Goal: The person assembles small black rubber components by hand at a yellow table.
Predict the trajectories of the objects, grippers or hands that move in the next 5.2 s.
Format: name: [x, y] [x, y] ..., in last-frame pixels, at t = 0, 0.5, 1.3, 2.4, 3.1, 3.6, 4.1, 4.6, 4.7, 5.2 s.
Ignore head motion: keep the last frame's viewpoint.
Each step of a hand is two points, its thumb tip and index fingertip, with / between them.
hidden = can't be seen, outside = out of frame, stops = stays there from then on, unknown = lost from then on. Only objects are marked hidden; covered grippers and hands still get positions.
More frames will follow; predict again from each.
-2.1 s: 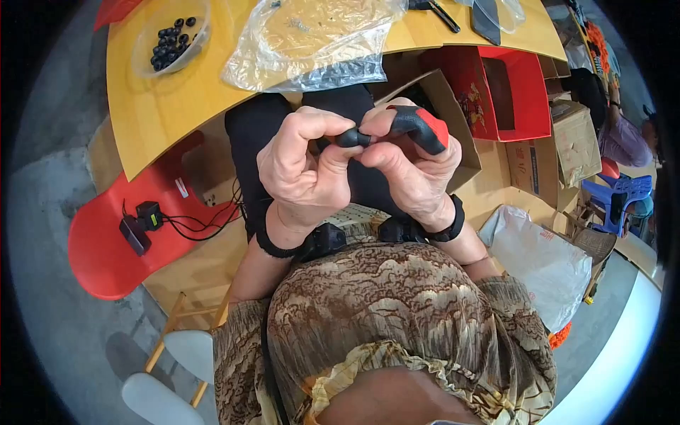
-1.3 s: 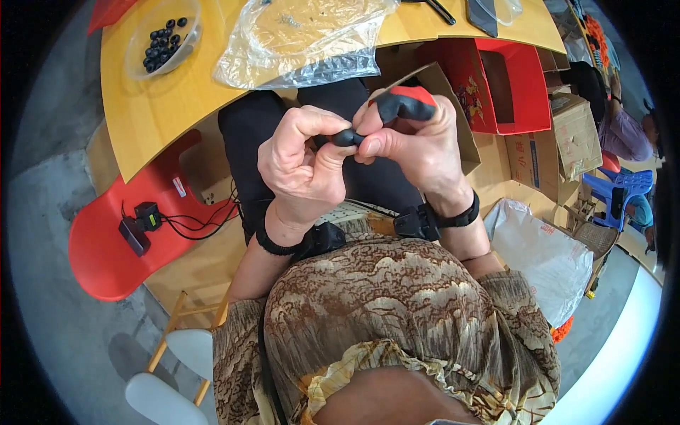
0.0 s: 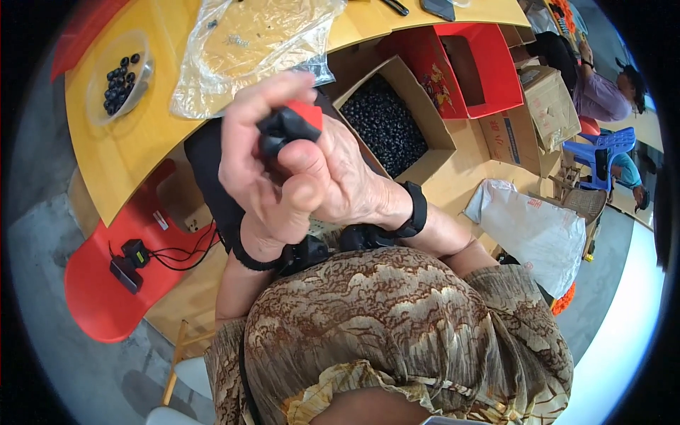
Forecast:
round black hollow cap: [271, 146] [275, 146] [281, 147] [286, 156] [290, 163] [295, 160] [298, 148] [294, 145] stops
small black cylindrical plug: hidden hidden [294, 145] [308, 154] [306, 162] [308, 159] hidden hidden hidden hidden
left hand: [318, 167]/[298, 88] [290, 104]/[298, 77] [289, 144]/[280, 137] [284, 151]/[282, 146] [280, 160]/[285, 155] [284, 158]/[289, 154] [299, 149]/[299, 142] [297, 142]/[299, 141] [292, 141]/[294, 140] [291, 146]/[297, 136]
right hand: [279, 159]/[273, 156] [300, 90]/[278, 120] [297, 150]/[301, 137] [306, 163]/[307, 149] [303, 176]/[319, 160] [306, 173]/[316, 160] [305, 152]/[307, 143] [300, 140]/[305, 138] [299, 143]/[300, 138] [303, 139]/[278, 143]

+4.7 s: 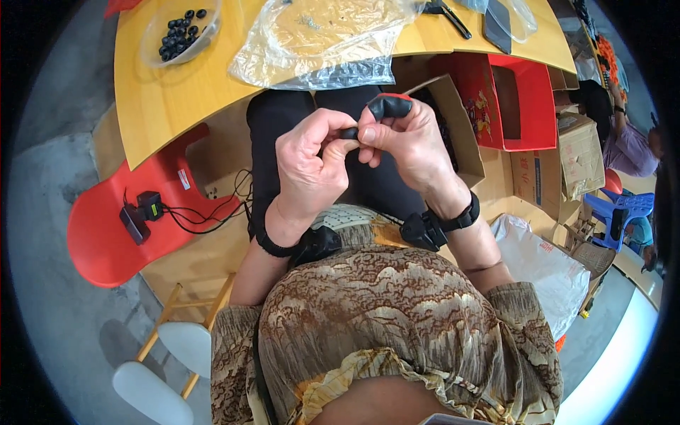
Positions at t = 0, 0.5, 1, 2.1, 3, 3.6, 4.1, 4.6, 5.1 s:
round black hollow cap: [348, 133] [349, 135] [348, 127] [332, 141] [312, 140] [327, 147] [326, 144] [329, 148] [332, 148]
small black cylindrical plug: hidden hidden hidden hidden [324, 142] [347, 145] [348, 148] stops
left hand: [350, 130]/[353, 129] [347, 134]/[357, 126] [381, 124]/[376, 90] [346, 139]/[340, 130] [313, 144]/[314, 130] [336, 152]/[328, 131] [332, 145]/[329, 131] [332, 148]/[330, 135] [333, 147]/[332, 136]
right hand: [357, 133]/[358, 129] [363, 130]/[337, 128] [352, 151]/[356, 144] [341, 147]/[343, 124] [328, 160]/[333, 134] [345, 152]/[351, 139] [340, 162]/[355, 144] [349, 160]/[360, 144] [343, 163]/[353, 144]

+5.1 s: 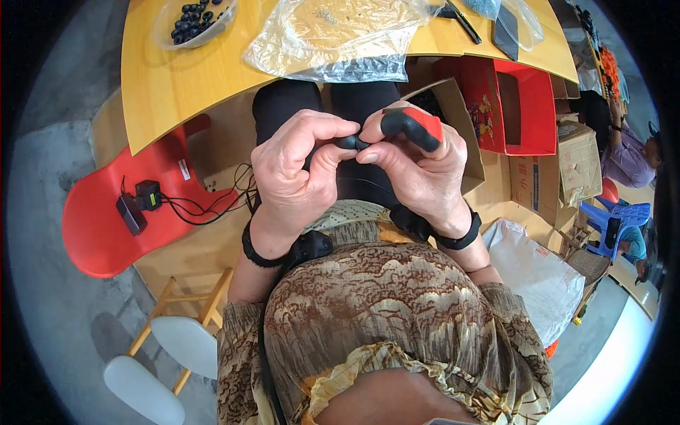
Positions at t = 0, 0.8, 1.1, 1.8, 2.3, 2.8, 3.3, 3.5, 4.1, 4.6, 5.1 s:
round black hollow cap: [346, 141] [340, 137] [340, 139] [337, 138] [336, 143] [329, 148] [327, 129] [326, 140] [323, 90] [349, 129] [340, 134]
left hand: [347, 140]/[348, 129] [340, 131]/[336, 127] [340, 132]/[335, 130] [338, 128]/[334, 124] [352, 144]/[349, 126] [358, 154]/[347, 138] [366, 143]/[355, 117] [385, 151]/[368, 99] [362, 76]/[352, 40] [358, 129]/[356, 109] [355, 129]/[340, 122]
right hand: [357, 156]/[368, 138] [346, 149]/[362, 138] [344, 153]/[357, 136] [344, 131]/[336, 121] [353, 143]/[325, 133] [353, 146]/[320, 127] [344, 131]/[320, 130] [324, 173]/[317, 151] [333, 97]/[322, 91] [382, 125]/[336, 119] [348, 154]/[365, 136]

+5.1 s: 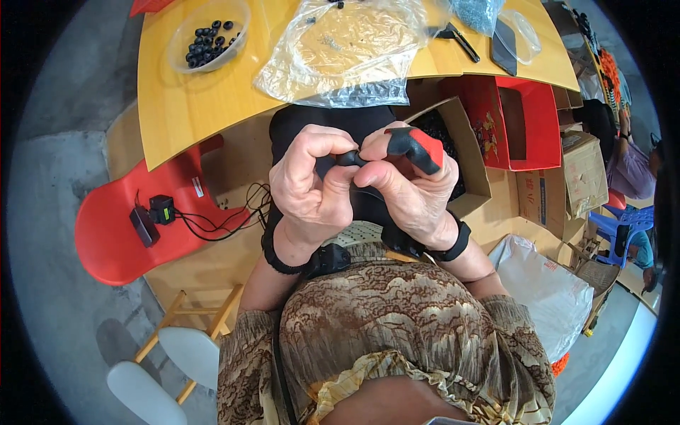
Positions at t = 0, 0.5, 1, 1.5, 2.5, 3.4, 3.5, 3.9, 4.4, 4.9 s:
left hand: [360, 154]/[346, 147] [360, 156]/[344, 140] [352, 161]/[343, 142] [362, 155]/[343, 143] [353, 152]/[343, 144] [353, 153]/[347, 147] [354, 153]/[349, 147] [352, 158]/[346, 151] [351, 150]/[341, 147] [344, 152]/[340, 138]
right hand: [354, 177]/[369, 160] [365, 167]/[373, 149] [370, 163]/[371, 145] [369, 161]/[370, 148] [357, 171]/[365, 151] [363, 167]/[369, 154] [364, 165]/[370, 155] [358, 172]/[366, 162] [347, 165]/[355, 150] [336, 163]/[332, 153]

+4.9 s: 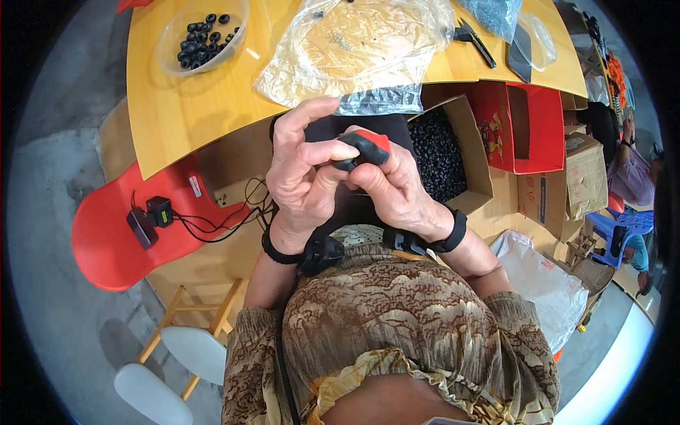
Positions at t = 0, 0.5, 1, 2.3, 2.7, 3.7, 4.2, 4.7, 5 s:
round black hollow cap: [344, 164] [342, 156] [350, 150] [334, 146] [338, 143] [318, 124] [383, 139] [423, 153] [403, 158]
small black cylindrical plug: hidden hidden [357, 161] [336, 156] [341, 152] [319, 134] [382, 151] [420, 165] [397, 170]
left hand: [354, 167]/[350, 151] [392, 167]/[366, 108] [354, 175]/[345, 116] [341, 155]/[333, 127] [346, 155]/[336, 123] [313, 141]/[307, 101] [373, 176]/[360, 107] [408, 178]/[394, 155] [392, 166]/[384, 166]
right hand: [345, 176]/[340, 164] [337, 173]/[341, 148] [353, 171]/[341, 142] [347, 168]/[347, 160] [360, 158]/[360, 158] [336, 147]/[331, 139] [391, 160]/[378, 140] [429, 171]/[422, 140] [402, 174]/[406, 144]

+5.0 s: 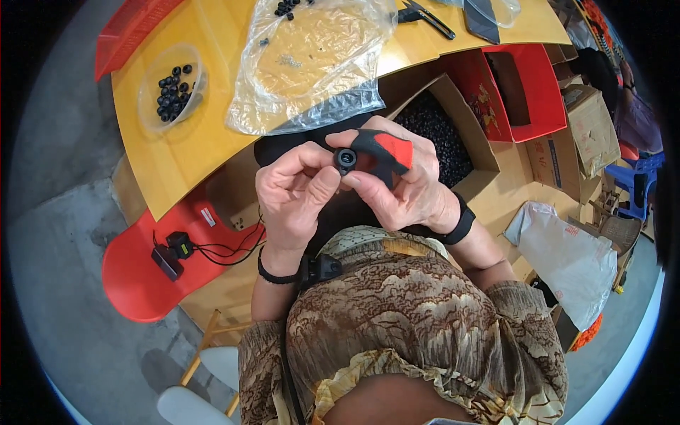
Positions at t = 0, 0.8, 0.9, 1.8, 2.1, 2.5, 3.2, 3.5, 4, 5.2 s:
round black hollow cap: [345, 158] [350, 161] [352, 164] [360, 173] [444, 128] hidden hidden hidden hidden hidden
small black cylindrical plug: [342, 171] [342, 171] [342, 175] [352, 181] hidden hidden hidden hidden hidden hidden
left hand: [336, 169]/[335, 169] [353, 173]/[334, 151] [348, 178]/[329, 147] [360, 179]/[348, 150] [303, 191]/[302, 141] [265, 169]/[261, 152] [279, 174]/[271, 168] [281, 173]/[272, 167] [235, 151]/[225, 146] [174, 89]/[169, 87]
right hand: [351, 174]/[343, 145] [347, 194]/[342, 148] [348, 195]/[344, 149] [354, 202]/[355, 167] [432, 142]/[436, 121] [448, 124]/[454, 122] [305, 27]/[316, 15] [297, 18]/[308, 11] [330, 40]/[341, 33] [311, 76]/[315, 65]

